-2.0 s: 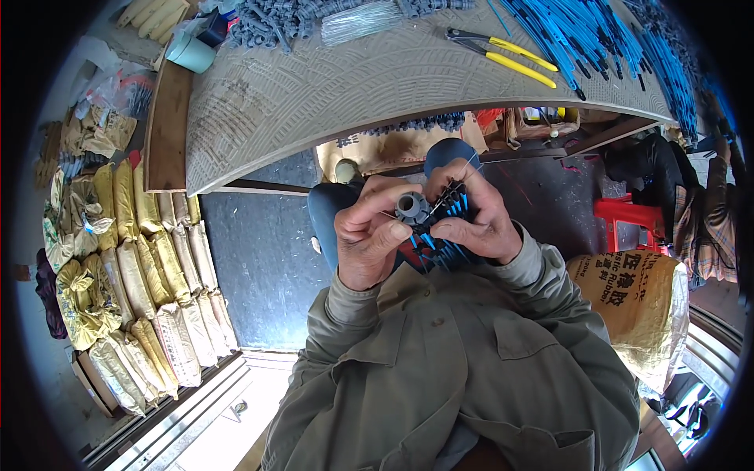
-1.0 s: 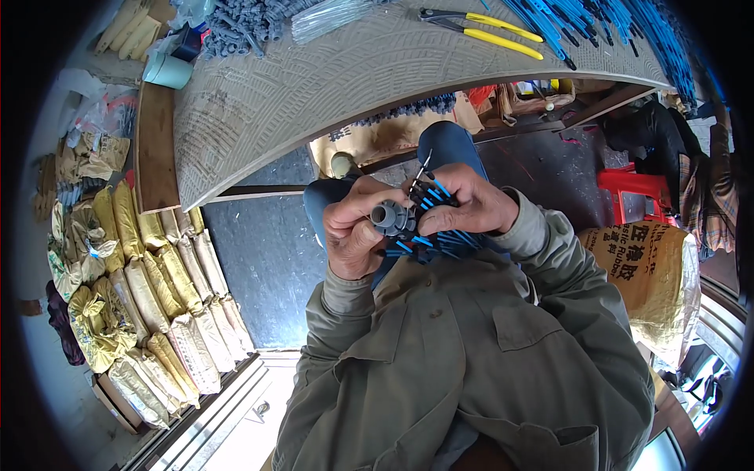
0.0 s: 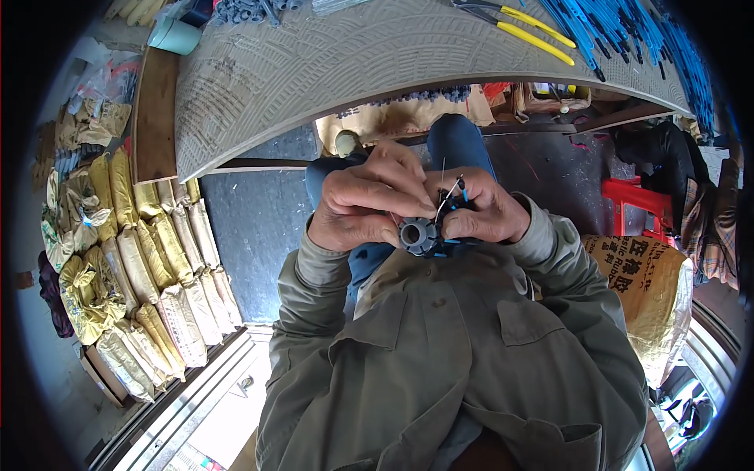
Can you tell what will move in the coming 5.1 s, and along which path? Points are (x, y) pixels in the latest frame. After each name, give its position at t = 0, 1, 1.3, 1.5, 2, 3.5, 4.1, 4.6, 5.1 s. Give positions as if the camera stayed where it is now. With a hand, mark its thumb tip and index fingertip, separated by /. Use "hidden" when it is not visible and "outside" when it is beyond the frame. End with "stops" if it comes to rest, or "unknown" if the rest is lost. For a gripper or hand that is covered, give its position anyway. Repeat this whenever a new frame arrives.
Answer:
blue umbrella rib bundle with gray hub: (431, 233) (458, 219) (446, 198) (433, 189) (420, 173) (411, 174) (403, 178) (419, 186) (421, 178)
left hand: (390, 257)/(422, 212) (457, 263)/(483, 210) (450, 232)/(448, 171) (422, 204)/(409, 153) (401, 188)/(389, 145) (388, 172)/(379, 138) (403, 186)/(390, 144) (409, 196)/(396, 156) (424, 179)/(410, 151)
right hand: (447, 240)/(435, 224) (459, 248)/(477, 221) (440, 224)/(467, 200) (432, 208)/(449, 184) (425, 185)/(428, 171) (429, 171)/(408, 144) (433, 187)/(413, 164) (440, 189)/(437, 167) (446, 178)/(448, 160)

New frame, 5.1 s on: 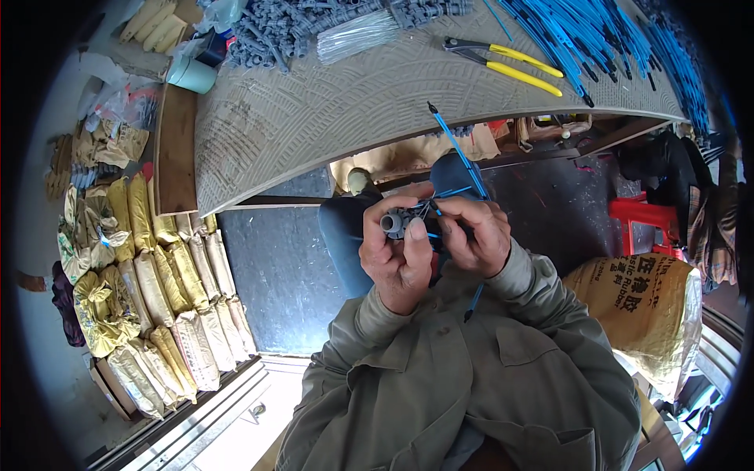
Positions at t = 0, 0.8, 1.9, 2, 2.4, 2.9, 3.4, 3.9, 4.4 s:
blue umbrella rib bundle with gray hub: (417, 221) (416, 230) (420, 233) (418, 233) (430, 237) (434, 250) (313, 287) (340, 285) (300, 265)
yellow-handled pliers: (502, 60) (502, 60) (502, 60) (502, 60) (502, 60) (502, 60) (495, 60) (505, 88) (345, 192)
left hand: (419, 223)/(406, 198) (404, 232)/(398, 200) (386, 245)/(388, 201) (387, 244)/(387, 201) (430, 234)/(412, 215) (460, 242)/(441, 228) (300, 281)/(275, 283) (352, 278)/(340, 273) (320, 260)/(299, 248)
right hand: (441, 220)/(440, 204) (434, 228)/(429, 217) (441, 223)/(416, 214) (441, 224)/(414, 217) (459, 243)/(432, 232) (467, 256)/(464, 242) (524, 78)/(532, 69) (483, 103)/(482, 93) (344, 170)/(313, 174)

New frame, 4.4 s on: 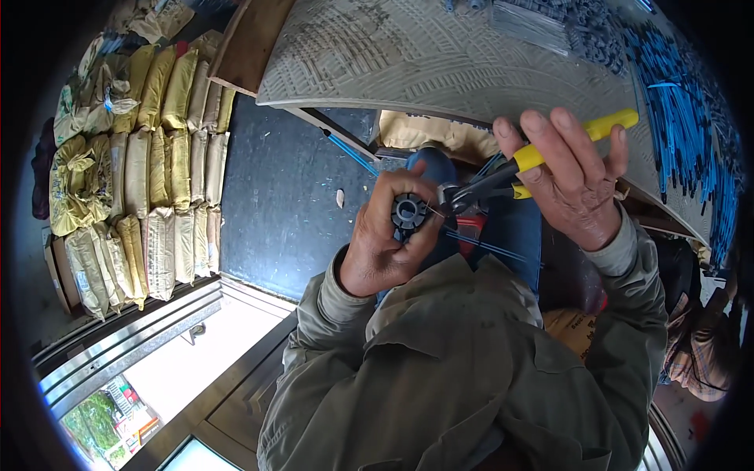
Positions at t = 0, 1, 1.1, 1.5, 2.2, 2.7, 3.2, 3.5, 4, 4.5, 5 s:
blue umbrella rib bundle with gray hub: (412, 213) (404, 229) (404, 229) (406, 225) (409, 220) (422, 251) (430, 251) (422, 251) (431, 249) (433, 240) (438, 239)
yellow-handled pliers: (524, 171) (476, 177) (478, 181) (514, 181) (499, 199) (515, 250) (515, 270) (506, 259) (512, 253) (503, 234) (501, 285)
left hand: (433, 217)/(429, 196) (435, 226)/(423, 209) (434, 224)/(423, 207) (435, 226)/(424, 205) (428, 225)/(423, 193) (452, 259)/(454, 217) (460, 303)/(475, 230) (456, 305)/(472, 235) (463, 301)/(473, 232) (474, 281)/(467, 217) (449, 309)/(475, 221)
right hand: (522, 147)/(512, 136) (442, 234)/(444, 217) (443, 238)/(445, 222) (507, 172)/(504, 153) (491, 183)/(490, 168) (538, 278)/(544, 250) (522, 287)/(520, 224) (531, 295)/(509, 247) (531, 282)/(518, 248) (505, 241)/(504, 222) (535, 300)/(529, 323)

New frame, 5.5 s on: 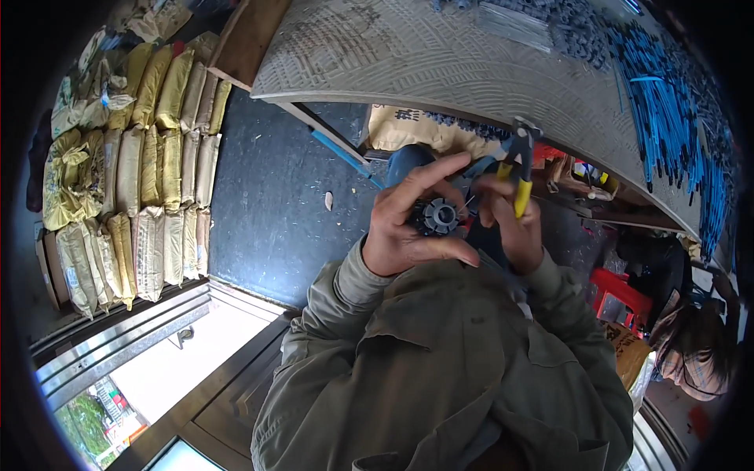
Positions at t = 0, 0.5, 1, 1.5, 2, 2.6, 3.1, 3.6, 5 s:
blue umbrella rib bundle with gray hub: (437, 217) (473, 249) (386, 237) (394, 254) (378, 236) (389, 251) (386, 246) (377, 248) (392, 257)
yellow-handled pliers: (517, 171) (501, 187) (518, 190) (416, 160) (475, 177) (485, 230) (492, 239) (473, 243) (482, 261)
left hand: (471, 277)/(456, 155) (283, 319)/(227, 180) (413, 266)/(382, 196) (425, 276)/(397, 221) (418, 254)/(407, 227) (430, 248)/(419, 232) (426, 242)/(413, 227) (419, 242)/(404, 228) (440, 289)/(430, 236)
right hand: (502, 197)/(480, 194) (489, 212)/(473, 217) (483, 198)/(478, 191) (409, 181)/(401, 174) (481, 183)/(473, 161) (513, 214)/(496, 184) (525, 224)/(507, 188) (509, 246)/(502, 220) (519, 298)/(501, 260)

